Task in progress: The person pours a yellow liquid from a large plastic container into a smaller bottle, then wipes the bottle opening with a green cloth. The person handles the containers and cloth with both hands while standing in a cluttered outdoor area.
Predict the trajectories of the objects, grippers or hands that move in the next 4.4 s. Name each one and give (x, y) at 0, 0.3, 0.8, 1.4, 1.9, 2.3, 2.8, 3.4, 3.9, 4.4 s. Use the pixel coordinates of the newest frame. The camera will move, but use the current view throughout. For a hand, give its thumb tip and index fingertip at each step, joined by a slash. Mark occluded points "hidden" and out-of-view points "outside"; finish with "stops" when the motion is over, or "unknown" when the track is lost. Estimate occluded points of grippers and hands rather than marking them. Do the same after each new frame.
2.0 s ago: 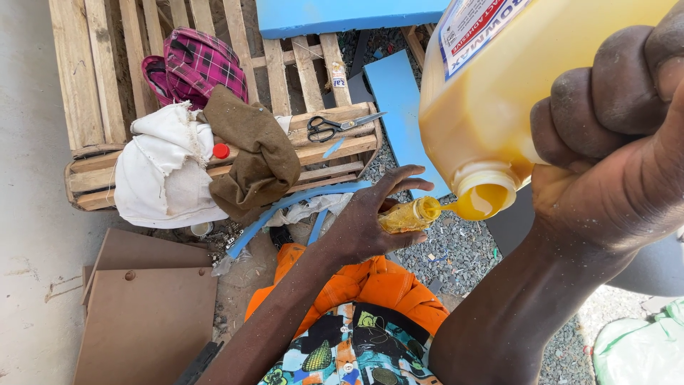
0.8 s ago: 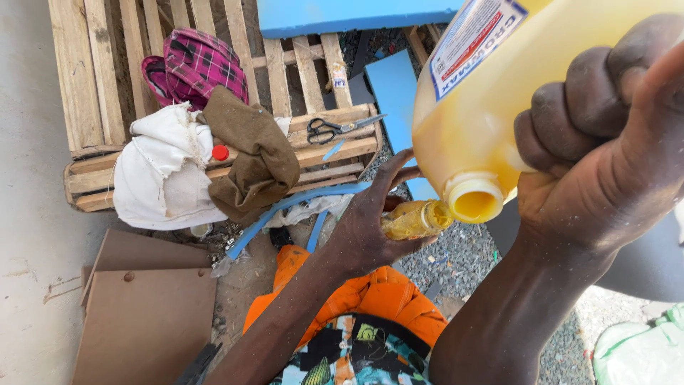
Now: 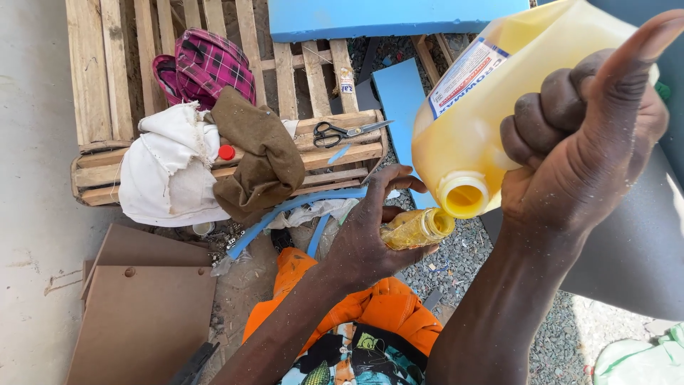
large yellow plastic jug: (508, 107) (500, 118) (419, 136) (298, 154) (263, 143) (255, 146) (252, 143) (242, 140) stops
small yellow bottle: (415, 229) (398, 221) (249, 204) (60, 266) (129, 201) (161, 165) (182, 173) (173, 168) (177, 164) (178, 165)
red jug cap: (227, 152) (227, 152) (227, 152) (227, 152) (227, 152) (227, 152) (227, 152) (227, 152) (230, 123) (235, 73)
left hand: (438, 248)/(413, 173) (424, 240)/(394, 175) (275, 206)/(221, 160) (90, 248)/(9, 237) (162, 197)/(94, 166) (198, 168)/(129, 129) (219, 174)/(158, 140) (209, 166)/(149, 137) (203, 163)/(152, 136) (211, 167)/(155, 136)
right hand: (660, 41)/(602, 126) (607, 49)/(566, 133) (479, 55)/(478, 116) (275, 127)/(302, 145) (247, 172)/(245, 167) (253, 169)/(242, 165) (251, 169)/(244, 163) (207, 129)/(210, 128) (245, 159)/(244, 149) (248, 96)/(251, 82)

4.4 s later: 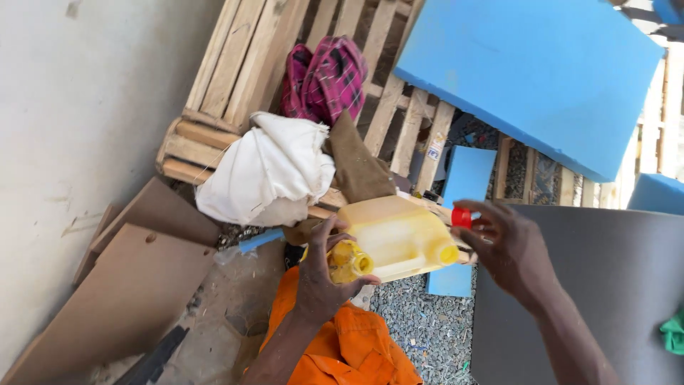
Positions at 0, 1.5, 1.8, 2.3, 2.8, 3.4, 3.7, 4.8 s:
small yellow bottle: (345, 262) (348, 255) (350, 253) stops
red jug cap: (462, 217) (451, 254) (451, 253) (450, 249) (450, 250) (442, 245) (444, 253) (447, 254)
left hand: (379, 283)/(333, 216) (383, 275)/(334, 206) (383, 274)/(336, 205) (385, 270)/(337, 201) (385, 270)/(339, 202) (384, 270)/(340, 204) (381, 275)/(338, 207) (382, 276)/(339, 206)
right hand: (450, 233)/(449, 209) (441, 252)/(450, 241) (441, 257)/(446, 235) (435, 239)/(459, 247) (438, 250)/(446, 233) (428, 240)/(444, 234) (431, 249)/(444, 233) (437, 243)/(455, 255)

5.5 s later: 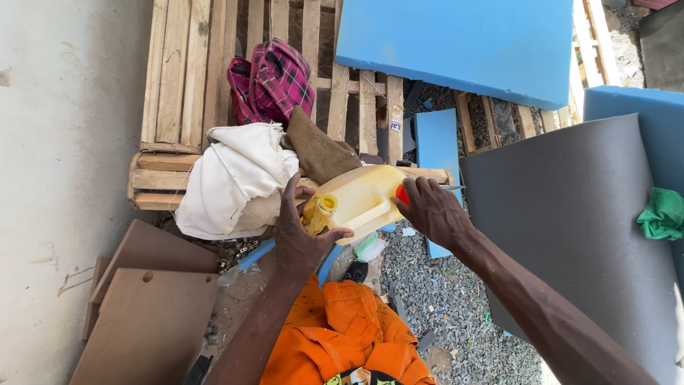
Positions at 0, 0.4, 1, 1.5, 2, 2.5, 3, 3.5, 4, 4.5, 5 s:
large yellow plastic jug: (359, 200) (359, 200) (359, 200) (380, 221) (412, 301) (375, 274) (367, 266) (367, 266) (367, 266) (367, 266) hidden
small yellow bottle: (317, 214) (318, 210) (316, 207) (314, 236) (358, 251) (371, 279) (440, 295) (540, 348) (553, 293) (585, 257) (570, 265)
red jug cap: (404, 192) (405, 191) (408, 192) (436, 221) (448, 291) (400, 279) (390, 271) (390, 271) (390, 271) (390, 271) hidden
left hand: (354, 230)/(294, 175) (352, 227)/(295, 171) (352, 224)/(294, 170) (345, 253)/(298, 189) (378, 269)/(361, 210) (386, 296)/(372, 247) (451, 307)/(442, 265) (555, 375)/(551, 301) (580, 315)/(555, 267) (598, 266)/(590, 238) (586, 272)/(566, 243)
right hand: (395, 201)/(406, 186) (391, 188)/(411, 187) (402, 185)/(418, 186) (398, 227)/(398, 232) (418, 295)/(414, 297) (381, 272)/(375, 274) (400, 291)/(398, 266) (510, 336)/(497, 318) (527, 312)/(534, 290) (628, 249)/(637, 245) (649, 230)/(656, 229)

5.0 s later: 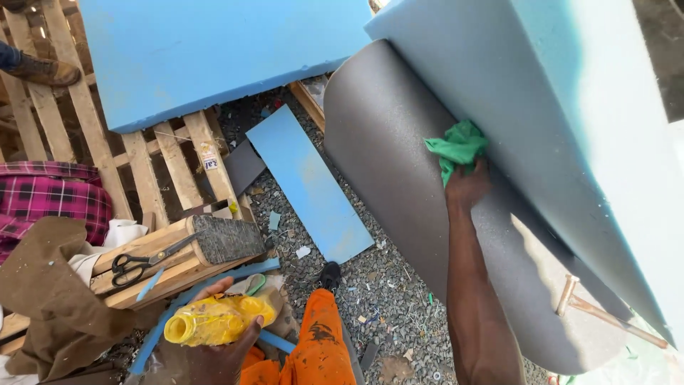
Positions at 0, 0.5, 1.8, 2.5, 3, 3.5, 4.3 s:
small yellow bottle: (220, 320) (204, 338) outside outside outside outside outside
green cloth: (456, 149) (382, 255) outside outside (181, 371) (174, 367) outside
small pale bottle cap: hidden (376, 292) hidden outside outside outside hidden
left hand: (259, 313)/(232, 283) (236, 358)/(225, 307) outside outside outside outside outside/(135, 378)
right hand: (464, 165)/(474, 158) (398, 283)/(397, 260) outside (168, 380)/(171, 359) (177, 358)/(182, 335) (177, 366)/(183, 339) outside

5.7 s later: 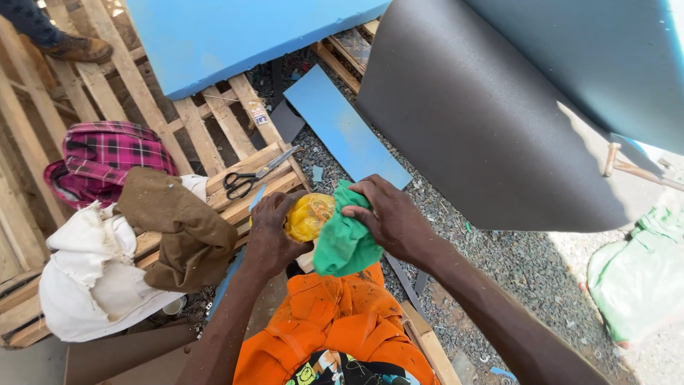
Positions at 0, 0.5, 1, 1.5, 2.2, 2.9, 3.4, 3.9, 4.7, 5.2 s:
small yellow bottle: (307, 217) (316, 216) (323, 233) (321, 249) (327, 243) (316, 222) (330, 236) (316, 230) (315, 238) (288, 246)
green cloth: (345, 235) (346, 240) (362, 256) (358, 270) (371, 255) (361, 238) (356, 250) (349, 250) (345, 261) (327, 262)
left hand: (311, 241)/(306, 192) (333, 229)/(319, 197) (339, 254)/(343, 230) (333, 280)/(339, 235) (348, 265)/(340, 250) (339, 235)/(325, 200) (333, 254)/(329, 231) (332, 257)/(322, 217) (333, 248)/(325, 230) (319, 241)/(315, 218)
right hand: (345, 208)/(350, 191) (344, 201)/(354, 196) (342, 219)/(339, 205) (339, 223)/(339, 214) (359, 204)/(353, 200) (371, 187)/(359, 187) (350, 200)/(341, 195) (343, 195)/(331, 191) (330, 208)/(321, 203) (324, 205)/(325, 206)

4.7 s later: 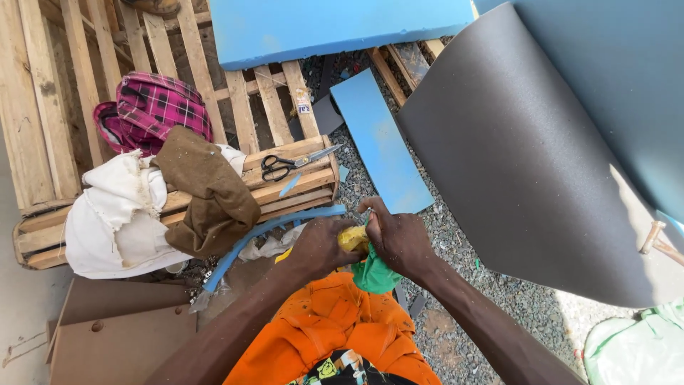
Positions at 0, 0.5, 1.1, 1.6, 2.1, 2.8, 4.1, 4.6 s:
small yellow bottle: (348, 241) (316, 241) (331, 237) (316, 228) (349, 238) (304, 235) (353, 242) (320, 234)
green cloth: (375, 271) (355, 267) (347, 272) (363, 254) (378, 266) (353, 255) (456, 193) (491, 177)
small pale bottle cap: hidden hidden hidden hidden hidden hidden (396, 222) (344, 220)
left hand: (365, 255)/(359, 235) (347, 243)/(348, 220) (349, 255)/(349, 218) (344, 225)/(345, 212) (349, 264)/(353, 236) (331, 225)/(334, 207) (369, 261)/(357, 222) (336, 252)/(324, 216)
right hand: (372, 216)/(364, 208) (367, 211)/(365, 211) (374, 217)/(364, 211) (387, 199)/(375, 197) (376, 215)/(368, 210) (370, 200)/(368, 205) (460, 184)/(467, 179) (511, 178)/(518, 171)

